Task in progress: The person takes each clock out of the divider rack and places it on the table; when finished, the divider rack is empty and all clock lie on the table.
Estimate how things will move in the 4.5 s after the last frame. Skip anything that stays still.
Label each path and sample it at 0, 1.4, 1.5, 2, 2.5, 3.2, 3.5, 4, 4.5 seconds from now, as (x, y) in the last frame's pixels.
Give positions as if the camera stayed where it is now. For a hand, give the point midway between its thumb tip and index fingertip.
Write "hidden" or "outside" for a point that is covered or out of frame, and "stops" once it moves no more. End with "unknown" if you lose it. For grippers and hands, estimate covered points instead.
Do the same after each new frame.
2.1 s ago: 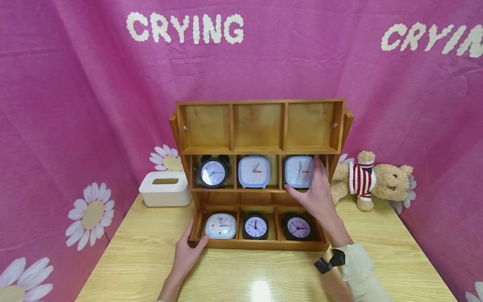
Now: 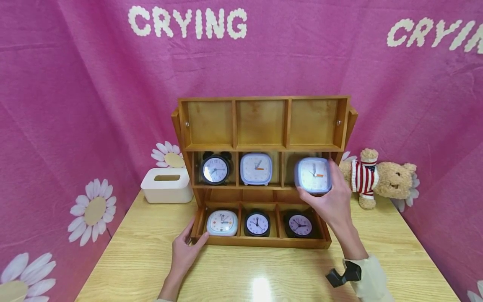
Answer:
blue square alarm clock: (313, 174) (375, 216) (377, 218) (388, 224) (394, 229) stops
right hand: (314, 173) (375, 213) (376, 213) (387, 220) (395, 224) (397, 225) (396, 216) (373, 204) (340, 194)

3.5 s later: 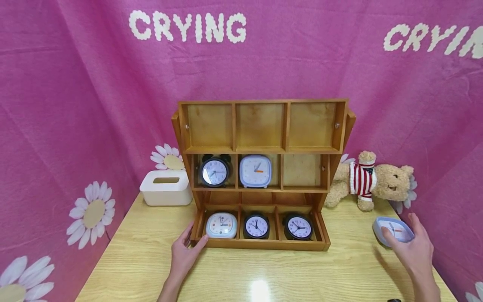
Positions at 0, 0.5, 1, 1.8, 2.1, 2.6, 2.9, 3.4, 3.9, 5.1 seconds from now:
blue square alarm clock: (256, 170) (256, 170) (256, 170) (256, 170) (256, 170) (255, 171) (255, 171) (255, 171) (255, 171) (279, 191)
right hand: (394, 218) (371, 206) (339, 196) (290, 183) (271, 177) (261, 170) (259, 168) (258, 169) (258, 168) (282, 188)

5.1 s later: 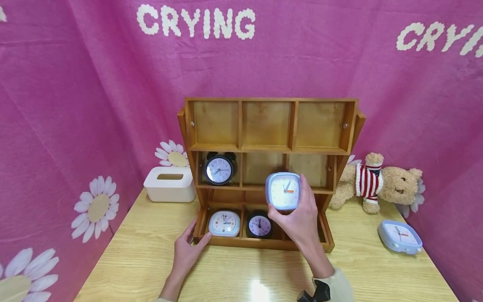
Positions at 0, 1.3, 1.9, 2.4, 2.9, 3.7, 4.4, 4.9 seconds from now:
blue square alarm clock: (284, 190) (362, 218) (360, 227) stops
right hand: (287, 188) (360, 214) (359, 223) (358, 223) (359, 224) (341, 206) (267, 194) (244, 186)

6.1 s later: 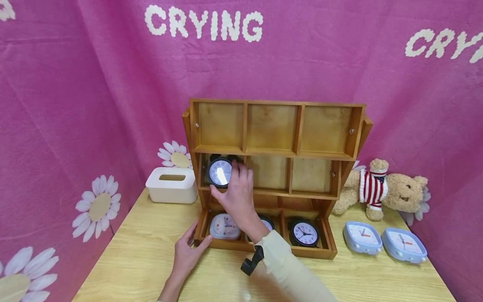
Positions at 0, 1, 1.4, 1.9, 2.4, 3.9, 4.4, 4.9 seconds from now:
black twin-bell alarm clock: (221, 172) (222, 173) (225, 178) (238, 194) (264, 209) (384, 266) (415, 291) (427, 294)
right hand: (226, 172) (225, 173) (228, 178) (240, 192) (264, 206) (381, 260) (410, 284) (426, 292)

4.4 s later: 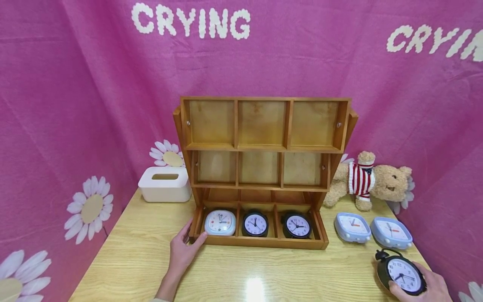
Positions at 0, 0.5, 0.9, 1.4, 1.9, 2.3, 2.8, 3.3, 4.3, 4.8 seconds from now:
black twin-bell alarm clock: (402, 274) (413, 277) stops
left hand: (204, 222) (204, 222) (204, 223) (204, 222) (204, 222) (204, 222) (203, 222) (210, 213) (226, 220) (230, 222)
right hand: (397, 269) (412, 275) (414, 275) (400, 247) (344, 229) (321, 225) (315, 224) stops

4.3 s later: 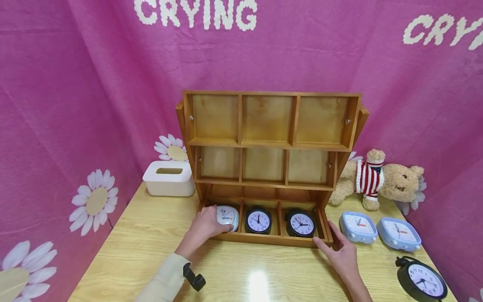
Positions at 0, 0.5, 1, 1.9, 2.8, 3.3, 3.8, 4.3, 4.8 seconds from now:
pale blue oval alarm clock: (225, 218) (225, 217) (226, 215) (225, 213) (223, 209) (206, 212) (176, 212) stops
left hand: (229, 216) (233, 218) (232, 216) (232, 213) (228, 208) (212, 210) (183, 210) stops

